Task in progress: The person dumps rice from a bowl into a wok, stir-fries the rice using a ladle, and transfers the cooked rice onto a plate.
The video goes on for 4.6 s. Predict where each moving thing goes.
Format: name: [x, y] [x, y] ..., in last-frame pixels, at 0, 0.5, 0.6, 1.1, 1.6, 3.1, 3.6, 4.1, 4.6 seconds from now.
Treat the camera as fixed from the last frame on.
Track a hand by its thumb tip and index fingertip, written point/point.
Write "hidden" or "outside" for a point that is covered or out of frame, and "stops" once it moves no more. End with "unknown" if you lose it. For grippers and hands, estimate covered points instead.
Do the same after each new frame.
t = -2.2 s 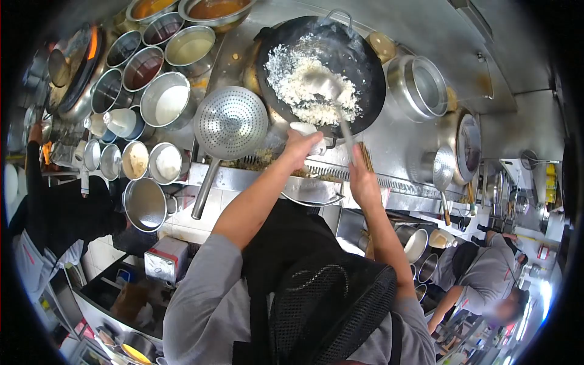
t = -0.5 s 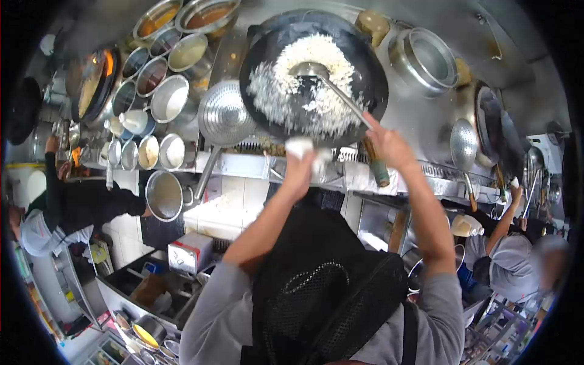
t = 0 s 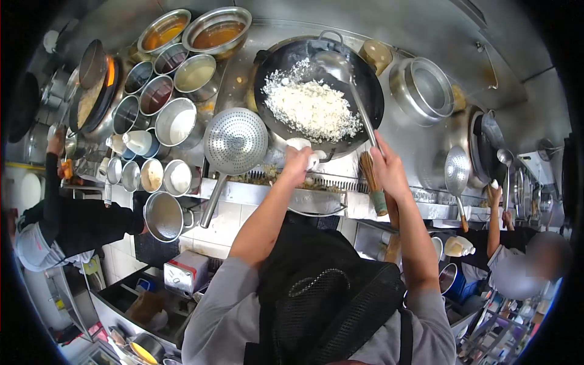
steel ladle with wooden handle: [360, 106] [333, 134] [349, 137] [307, 113] [313, 111] [349, 114] [354, 118] [354, 109] [344, 117]
right hand: [373, 150]/[376, 135] [360, 167]/[354, 147] [379, 169]/[372, 148] [336, 155]/[333, 134] [336, 153]/[333, 129] [371, 154]/[367, 128] [384, 157]/[378, 139] [379, 144]/[376, 127] [360, 160]/[363, 143]

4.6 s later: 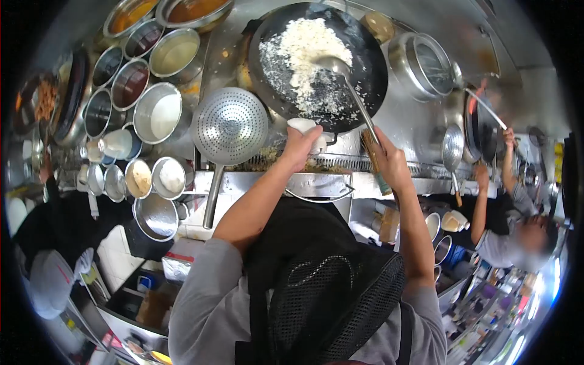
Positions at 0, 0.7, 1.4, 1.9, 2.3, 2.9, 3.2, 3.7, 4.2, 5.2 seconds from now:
black wok: [318, 67] [366, 79] [346, 83] [348, 82] [352, 84] [361, 82] [367, 90] [359, 79] [364, 88] [348, 81]
steel ladle with wooden handle: [359, 101] [416, 145] [395, 141] [377, 127] [336, 131] [324, 108] [333, 115] [320, 107] [330, 115] [347, 136]
white folded cloth: [306, 130] [303, 97] [303, 136] [316, 141] [311, 139] [306, 121] [316, 128] [300, 119] [312, 127] [314, 139]
left hand: [318, 129]/[310, 123] [310, 87]/[321, 91] [308, 121]/[310, 121] [322, 131]/[322, 130] [314, 125]/[320, 126] [314, 116]/[311, 115] [323, 122]/[321, 121] [310, 112]/[309, 111] [317, 117]/[321, 124] [321, 131]/[320, 129]
right hand: [377, 149]/[379, 130] [394, 186]/[402, 160] [378, 186]/[387, 162] [376, 162]/[379, 144] [396, 209]/[389, 207] [357, 191]/[349, 185] [356, 189]/[347, 184] [355, 188]/[346, 184] [355, 188]/[344, 183] [406, 208]/[413, 190]

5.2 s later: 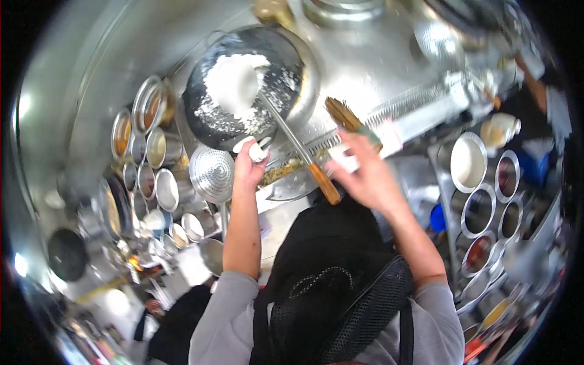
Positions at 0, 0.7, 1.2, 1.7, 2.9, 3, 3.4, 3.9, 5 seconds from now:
black wok: [242, 89] [232, 91] [223, 97] stops
steel ladle with wooden handle: [283, 126] [255, 75] [233, 93] [237, 121] [269, 102] [256, 96] [247, 104] [232, 108] [236, 135]
right hand: [338, 164]/[345, 135] [278, 116]/[287, 97] [252, 118]/[259, 103] [280, 144]/[275, 126] [321, 116]/[298, 98] [305, 111]/[286, 92] [280, 132]/[281, 114] [268, 126]/[262, 104] [278, 169]/[268, 147]

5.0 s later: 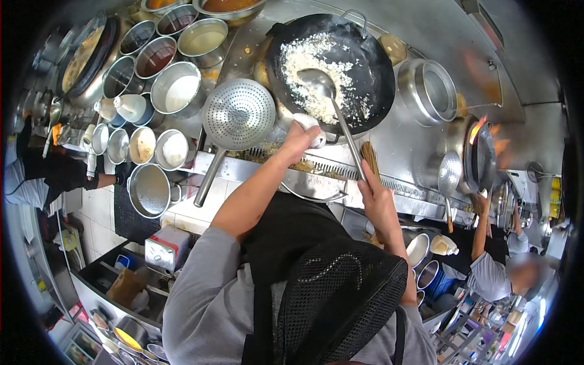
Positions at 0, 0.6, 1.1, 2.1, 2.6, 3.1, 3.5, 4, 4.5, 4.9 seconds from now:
steel ladle with wooden handle: [343, 125] [343, 117] [329, 96] [352, 134] [351, 126] [356, 125] [362, 116] [376, 125] [405, 129] [375, 91]
right hand: [358, 183]/[363, 161] [358, 170]/[360, 155] [343, 145]/[348, 122] [386, 189]/[377, 155] [386, 186]/[376, 151] [389, 180]/[378, 144] [393, 172]/[384, 137] [406, 177]/[396, 142] [437, 174]/[433, 147] [389, 133]/[393, 116]

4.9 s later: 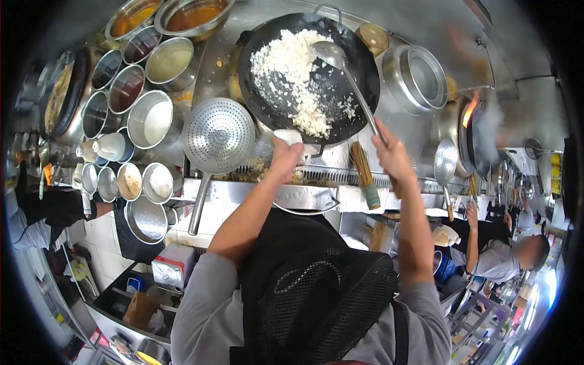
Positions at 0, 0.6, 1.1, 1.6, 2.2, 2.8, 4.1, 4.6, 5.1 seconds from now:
steel ladle with wooden handle: [357, 94] [329, 90] [307, 93] [328, 151] [334, 136] [346, 124] [314, 96] [327, 109] [311, 118]
right hand: [375, 139]/[379, 119] [326, 130]/[337, 112] [323, 143]/[328, 121] [353, 200]/[356, 175] [362, 207]/[363, 182] [388, 176]/[383, 152] [337, 146]/[341, 127] [341, 181]/[345, 157] [333, 169]/[335, 146]

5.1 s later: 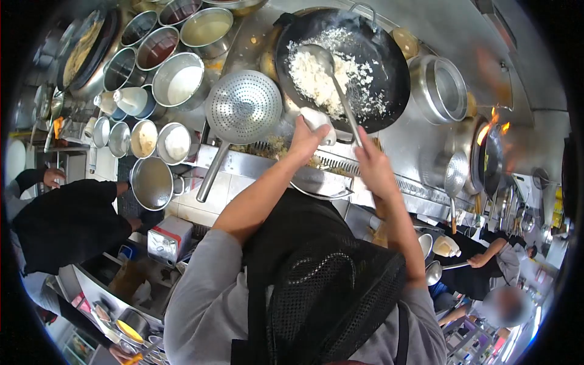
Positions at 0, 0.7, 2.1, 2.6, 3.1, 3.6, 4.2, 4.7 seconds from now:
steel ladle with wooden handle: [343, 99] [346, 115] [396, 110] [401, 75] [366, 73] [344, 83] [361, 96] [347, 125]
left hand: [327, 126]/[310, 116] [338, 130]/[334, 123] [321, 129]/[314, 116] stops
right hand: [358, 152]/[362, 131] [371, 172]/[374, 151] [423, 167]/[422, 142] [391, 117]/[399, 103] [362, 114]/[373, 97] [361, 128]/[369, 107] [365, 163]/[371, 139] [365, 180]/[371, 158]

